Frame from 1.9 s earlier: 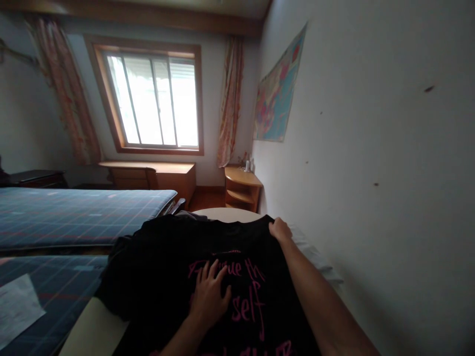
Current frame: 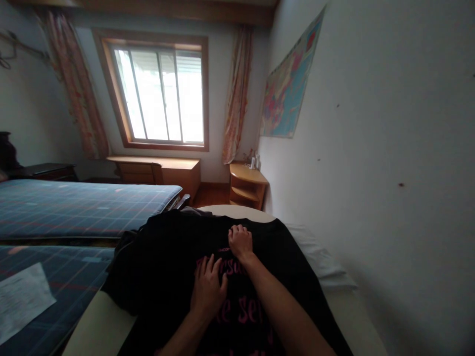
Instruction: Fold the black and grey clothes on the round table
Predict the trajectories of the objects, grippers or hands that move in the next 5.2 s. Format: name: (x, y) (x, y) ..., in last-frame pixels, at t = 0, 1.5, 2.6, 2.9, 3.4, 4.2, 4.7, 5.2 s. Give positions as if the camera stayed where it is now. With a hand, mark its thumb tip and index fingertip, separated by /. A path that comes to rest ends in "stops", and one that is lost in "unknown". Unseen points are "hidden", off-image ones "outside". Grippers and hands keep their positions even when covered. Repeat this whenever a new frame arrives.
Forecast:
black T-shirt with pink lettering: (229, 290) (233, 300) (236, 299) (235, 297) (232, 299) (224, 310) (223, 314) (219, 311)
left hand: (221, 275)/(221, 260) (230, 282)/(225, 260) (230, 282)/(225, 260) (230, 282)/(225, 260) (230, 282)/(225, 260) (252, 262)/(250, 251) (249, 256)/(250, 240) (244, 261)/(245, 248)
right hand: (230, 231)/(232, 230) (296, 244)/(288, 227) (286, 258)/(286, 257) (293, 252)/(294, 248) (264, 245)/(265, 230) (285, 308)/(279, 300) outside/(281, 322) outside

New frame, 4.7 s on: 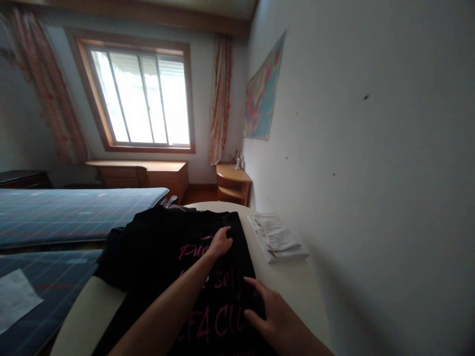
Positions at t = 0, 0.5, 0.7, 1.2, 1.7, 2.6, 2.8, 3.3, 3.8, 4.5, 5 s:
black T-shirt with pink lettering: (202, 283) (199, 282) (199, 282) (197, 279) (205, 269) (211, 286) (207, 293) (206, 295) (205, 290) stops
left hand: (227, 240)/(228, 228) (223, 244)/(224, 235) (222, 244)/(224, 235) (228, 236)/(226, 227) (232, 225)/(229, 219) (240, 274)/(243, 260) (237, 286)/(240, 268) (230, 288)/(236, 272) (229, 288)/(235, 268) outside outside/(272, 353)
right hand: (249, 315)/(244, 278) (232, 308)/(227, 313) (243, 269)/(241, 259) (245, 263)/(238, 253) (250, 247)/(242, 239) (253, 302)/(264, 308) outside/(263, 341) outside unknown

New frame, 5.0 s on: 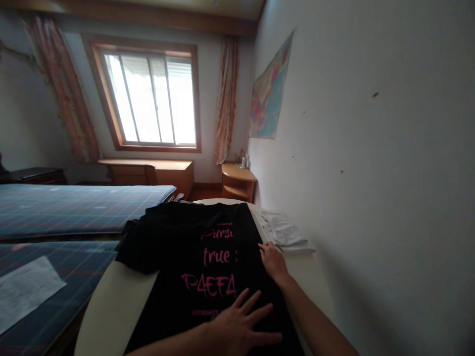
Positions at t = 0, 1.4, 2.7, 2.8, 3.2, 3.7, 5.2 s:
black T-shirt with pink lettering: (214, 280) (218, 277) (221, 273) (220, 273) (220, 273) (221, 270) (224, 266)
left hand: outside/(282, 335) (157, 220)/(152, 214) (178, 252)/(187, 232) (178, 250)/(185, 233) (177, 250)/(184, 240) (182, 239)/(187, 241) (195, 245)/(197, 244)
right hand: (262, 250)/(258, 245) (233, 244)/(239, 236) (231, 243)/(232, 235) (227, 241)/(226, 234) (218, 226)/(217, 224) (210, 221)/(213, 214) (200, 221)/(203, 208)

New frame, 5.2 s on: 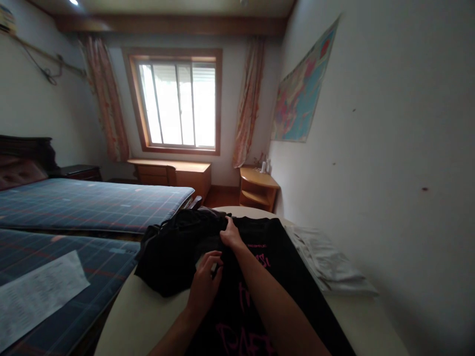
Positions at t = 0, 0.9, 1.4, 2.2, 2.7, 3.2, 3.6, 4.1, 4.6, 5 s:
black T-shirt with pink lettering: (252, 299) (266, 296) (271, 300) (270, 291) (271, 291) (272, 297) (273, 300) (261, 279) (261, 287) (265, 289)
left hand: (219, 267)/(222, 266) (241, 280)/(245, 278) (262, 297)/(262, 276) (258, 301)/(265, 287) (260, 306)/(266, 289) (263, 314)/(265, 288) (261, 317)/(262, 284) (251, 278)/(253, 257) (245, 285)/(244, 277) (247, 290)/(251, 279)
right hand: (223, 235)/(225, 219) (239, 234)/(239, 215) (258, 243)/(255, 230) (250, 222)/(250, 217) (249, 226)/(248, 220) (245, 244)/(245, 237) (252, 258)/(252, 245) (249, 238)/(250, 229) (266, 251)/(259, 242) (259, 244)/(260, 240)

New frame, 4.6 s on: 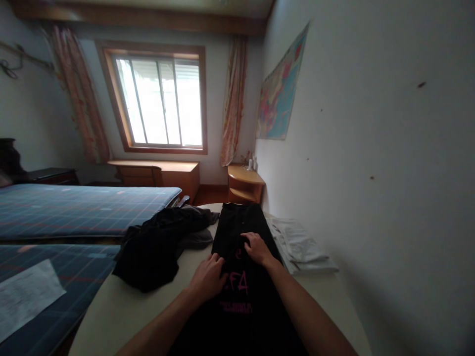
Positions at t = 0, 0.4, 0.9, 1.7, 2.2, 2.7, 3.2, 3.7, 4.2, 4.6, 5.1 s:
black T-shirt with pink lettering: (240, 275) (243, 276) (245, 271) (246, 269) (246, 266) (246, 264) (247, 267) (246, 269) (246, 269) (246, 269) (248, 275)
left hand: (224, 274)/(224, 267) (226, 278)/(230, 268) (224, 285)/(231, 267) (228, 303)/(240, 274) (226, 296)/(237, 277) (224, 299)/(237, 280) (222, 297)/(233, 278) (220, 296)/(233, 276) (219, 292)/(231, 273) (224, 304)/(235, 280) (218, 305)/(218, 279)
right hand: (246, 242)/(240, 235) (240, 236)/(242, 232) (235, 226)/(240, 225) (231, 215)/(234, 216) (234, 214)/(237, 205) unknown

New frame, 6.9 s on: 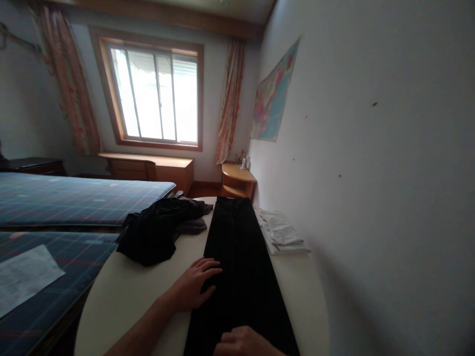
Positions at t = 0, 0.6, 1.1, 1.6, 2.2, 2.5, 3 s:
black T-shirt with pink lettering: (237, 267) (238, 269) (237, 269) (234, 280) (230, 270) (232, 268) (233, 266)
left hand: (210, 290)/(224, 273) (223, 329)/(242, 293) (221, 330)/(237, 297) (222, 279)/(230, 260) (227, 250)/(229, 236) stops
right hand: outside (248, 346)/(243, 335) outside outside (235, 250)/(232, 242) (239, 245)/(237, 240) (240, 240)/(237, 238)

